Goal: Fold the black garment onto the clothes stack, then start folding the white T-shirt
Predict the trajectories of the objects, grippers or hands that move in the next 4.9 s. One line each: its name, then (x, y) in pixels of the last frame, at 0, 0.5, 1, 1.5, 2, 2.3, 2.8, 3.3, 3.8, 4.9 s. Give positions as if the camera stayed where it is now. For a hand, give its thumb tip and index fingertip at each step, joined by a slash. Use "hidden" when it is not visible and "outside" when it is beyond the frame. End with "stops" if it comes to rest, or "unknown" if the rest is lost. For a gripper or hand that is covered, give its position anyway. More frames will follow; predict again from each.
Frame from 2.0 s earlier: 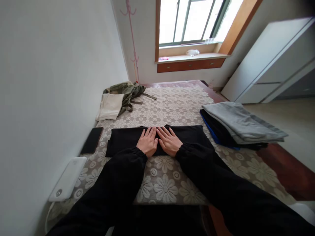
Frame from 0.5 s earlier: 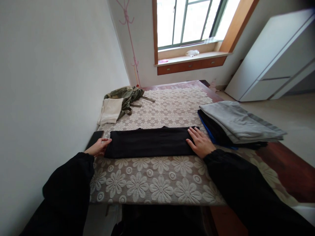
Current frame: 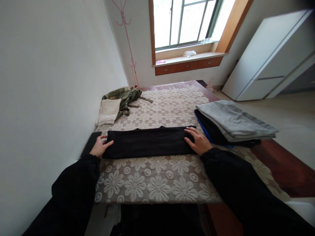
black garment: (150, 142) (141, 143) (161, 142) (162, 141) (164, 140) (164, 141) (164, 141) (164, 141) (164, 141) (162, 140)
left hand: (115, 140)/(107, 137) (100, 129)/(96, 126) (155, 126)/(155, 119) (143, 136)/(143, 130) (147, 143)/(149, 134) (149, 148)/(152, 135) (149, 149)/(152, 134) (148, 145)/(151, 136) (148, 147)/(154, 142) (147, 142)/(149, 143)
right hand: (186, 137)/(183, 130) (186, 132)/(181, 131) (176, 127)/(168, 131) (176, 134)/(175, 126) (177, 135)/(176, 126) (178, 135)/(177, 122) (178, 134)/(178, 120) (178, 132)/(178, 123) (178, 133)/(178, 123) (175, 132)/(173, 125)

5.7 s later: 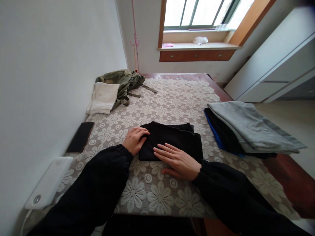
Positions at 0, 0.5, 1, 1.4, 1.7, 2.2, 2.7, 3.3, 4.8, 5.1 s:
left hand: (146, 137)/(150, 136) (141, 134)/(143, 129) (145, 139)/(139, 131) (149, 151)/(146, 133) (149, 155)/(146, 133) (143, 141)/(141, 127) (145, 142)/(144, 131) (148, 156)/(149, 135) (147, 142)/(139, 148) (145, 140)/(139, 147)
right hand: (162, 173)/(151, 154) (163, 175)/(152, 156) (147, 136)/(138, 128) (146, 135)/(141, 125) (146, 135)/(141, 125) (144, 134)/(144, 122) (148, 136)/(139, 128) (148, 135)/(141, 125) unknown

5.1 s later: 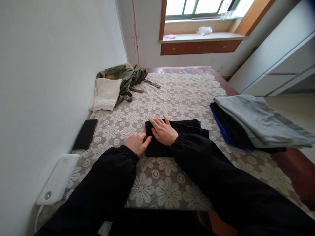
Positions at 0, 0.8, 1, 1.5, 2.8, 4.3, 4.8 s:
left hand: (151, 137)/(144, 144) (156, 143)/(144, 151) (156, 143)/(145, 152) (158, 151)/(142, 157) (156, 153)/(142, 159) (155, 140)/(144, 152) (153, 139)/(144, 148)

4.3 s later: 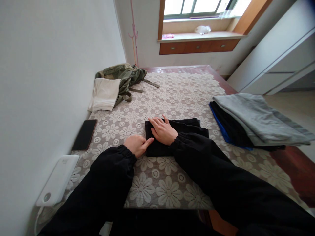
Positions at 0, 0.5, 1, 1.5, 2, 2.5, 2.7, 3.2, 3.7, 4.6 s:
black garment: (178, 134) (178, 135) (178, 135) (178, 134) (177, 135) (178, 134) (178, 134) (178, 134) (154, 126) (153, 117)
left hand: (154, 140)/(144, 152) (153, 138)/(144, 148) (150, 135)/(144, 142) (149, 129)/(146, 135) (149, 127)/(145, 132) (152, 129)/(147, 135) (153, 128)/(149, 128) (155, 132)/(153, 129) (137, 118)/(133, 116) (132, 113)/(130, 111)
right hand: (152, 129)/(147, 120) (152, 129)/(147, 120) (152, 129)/(147, 120) (152, 129)/(147, 120) (152, 129)/(147, 120) (155, 128)/(148, 119) (157, 127)/(150, 120) (154, 127)/(147, 116) (161, 118)/(160, 104) (172, 110)/(173, 104)

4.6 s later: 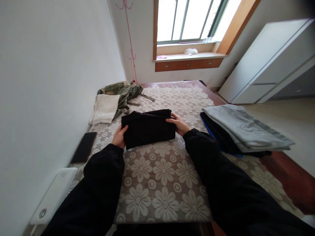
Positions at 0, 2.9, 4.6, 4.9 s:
black garment: (149, 128) hidden (237, 119) (237, 119)
left hand: (129, 125)/(128, 123) (137, 133)/(136, 131) stops

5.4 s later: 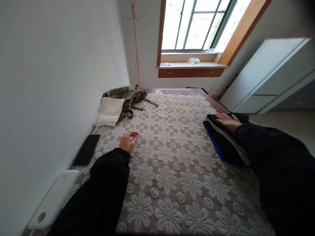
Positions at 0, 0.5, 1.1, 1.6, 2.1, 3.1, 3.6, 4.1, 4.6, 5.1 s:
black garment: (231, 126) (236, 128) (241, 130) stops
white T-shirt: (109, 111) (109, 111) (108, 110) (130, 126) (154, 138) (153, 139) (167, 197) (167, 202) stops
left hand: (137, 136)/(138, 135) (128, 137)/(127, 131) (128, 138)/(127, 130) unknown
right hand: (218, 115)/(216, 115) (177, 116)/(176, 113) (115, 123)/(107, 123) (156, 119)/(150, 100) (192, 135)/(192, 123) (191, 136)/(190, 140) (232, 200)/(225, 197) (222, 235)/(212, 218) (226, 235)/(217, 233) outside/(215, 231)

